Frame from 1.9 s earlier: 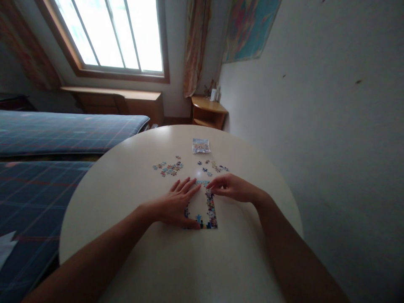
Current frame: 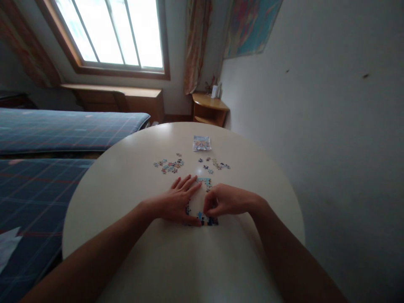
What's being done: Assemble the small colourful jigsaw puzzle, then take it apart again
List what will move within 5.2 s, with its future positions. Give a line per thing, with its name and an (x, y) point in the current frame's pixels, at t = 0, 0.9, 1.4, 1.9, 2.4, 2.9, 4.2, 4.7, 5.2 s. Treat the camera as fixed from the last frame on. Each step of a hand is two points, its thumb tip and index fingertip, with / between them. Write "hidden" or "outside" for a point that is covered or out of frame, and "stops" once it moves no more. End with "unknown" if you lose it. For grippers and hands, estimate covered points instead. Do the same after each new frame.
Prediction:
right hand: (210, 216)/(207, 218) (210, 217)/(209, 217) (219, 172)/(217, 169) (215, 173)/(212, 169) (214, 171)/(209, 163) (222, 168)/(222, 156) (222, 170)/(218, 163) (228, 168)/(223, 164) (224, 168)/(222, 164)

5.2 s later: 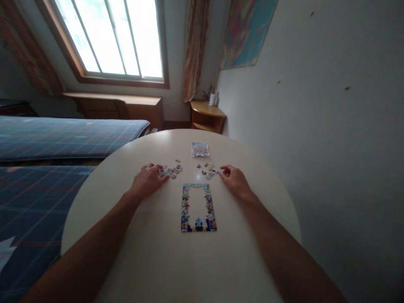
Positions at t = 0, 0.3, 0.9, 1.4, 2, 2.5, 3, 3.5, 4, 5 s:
light blue jigsaw piece: hidden hidden hidden hidden hidden hidden (213, 175) (213, 175) (213, 175) (223, 175)
left hand: (167, 175)/(162, 170) (160, 173)/(156, 166) (158, 171)/(158, 166) (158, 171)/(160, 168) (176, 178)/(179, 171) (172, 175)/(172, 169) (157, 169)/(159, 169) stops
right hand: (222, 174)/(220, 169) (212, 176)/(209, 172) (217, 175)/(214, 172) (217, 176)/(211, 175) (217, 176)/(211, 175) (217, 176)/(211, 175) (224, 174)/(219, 171) (225, 174)/(220, 172) (225, 174)/(220, 172) (228, 172)/(223, 170)

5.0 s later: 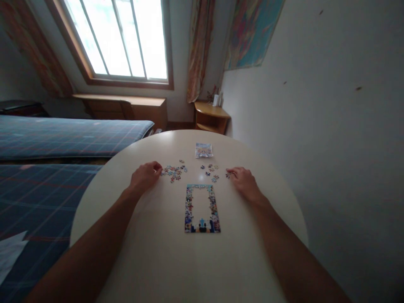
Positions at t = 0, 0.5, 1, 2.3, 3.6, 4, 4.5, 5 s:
dark blue jigsaw piece: (229, 172) (233, 170) (230, 177) (193, 219) stops
left hand: (161, 169)/(160, 170) (162, 170)/(162, 171) (164, 171)/(163, 172) (191, 208)/(198, 190) (192, 209)/(198, 190) (195, 226)/(202, 189) (195, 222)/(200, 185) (173, 179)/(173, 171)
right hand: (232, 174)/(227, 172) (236, 172)/(237, 170) (231, 178)/(231, 177) (196, 221)/(190, 224) (198, 216)/(195, 214) (211, 184)/(211, 185) (227, 174)/(227, 171) (224, 177)/(222, 174)

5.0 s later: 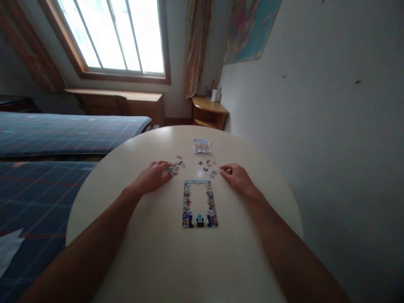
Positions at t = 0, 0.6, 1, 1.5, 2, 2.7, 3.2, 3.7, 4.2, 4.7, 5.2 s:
light blue jigsaw piece: (223, 172) (223, 172) (223, 172) (222, 175) (213, 176) (198, 204) (200, 210) stops
left hand: (171, 175)/(171, 166) (170, 173)/(171, 167) (166, 172)/(167, 167) (161, 174)/(162, 175) (168, 172)/(168, 171) (196, 225)/(204, 185) unknown
right hand: (222, 173)/(220, 169) (220, 173)/(218, 169) (221, 177)/(219, 169) (223, 176)/(222, 173) (215, 178)/(211, 174) (200, 206)/(200, 207) (203, 211)/(203, 214) (202, 208)/(202, 210) (218, 174)/(215, 171) stops

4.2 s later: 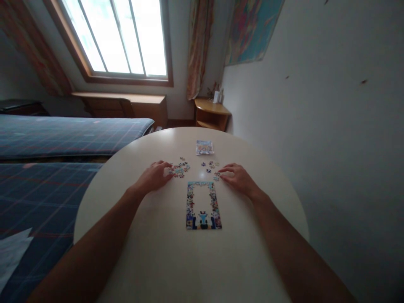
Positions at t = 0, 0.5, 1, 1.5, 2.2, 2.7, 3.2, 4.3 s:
left hand: (174, 174)/(172, 168) (168, 172)/(170, 170) (168, 172)/(168, 169) (164, 176)/(167, 172) (167, 174)/(167, 172) (168, 169)/(169, 167) (177, 171)/(179, 164) (188, 177)/(193, 171)
right hand: (221, 176)/(218, 173) (223, 174)/(221, 174) (224, 174)/(221, 172) (224, 174)/(221, 172) (224, 174)/(222, 172) (224, 174)/(222, 172) (222, 174)/(221, 172) (220, 171)/(215, 162)

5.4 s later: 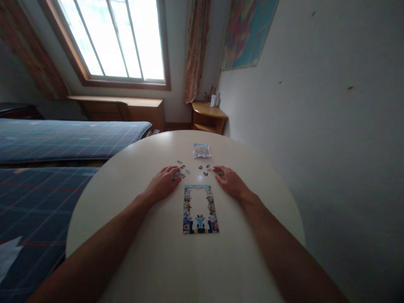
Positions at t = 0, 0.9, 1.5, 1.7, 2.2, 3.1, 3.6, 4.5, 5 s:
black and white jigsaw piece: (206, 173) (210, 178) (218, 184) stops
left hand: (180, 178)/(181, 170) (180, 178)/(182, 171) (182, 179)/(183, 172) (181, 178)/(182, 172) (162, 171)/(163, 167) (172, 177)/(175, 175) (179, 181)/(177, 181) (186, 185)/(186, 182) (185, 183)/(186, 181)
right hand: (216, 176)/(213, 168) (214, 181)/(208, 180) (220, 189)/(212, 181) (222, 190)/(214, 180) (219, 189)/(219, 185) stops

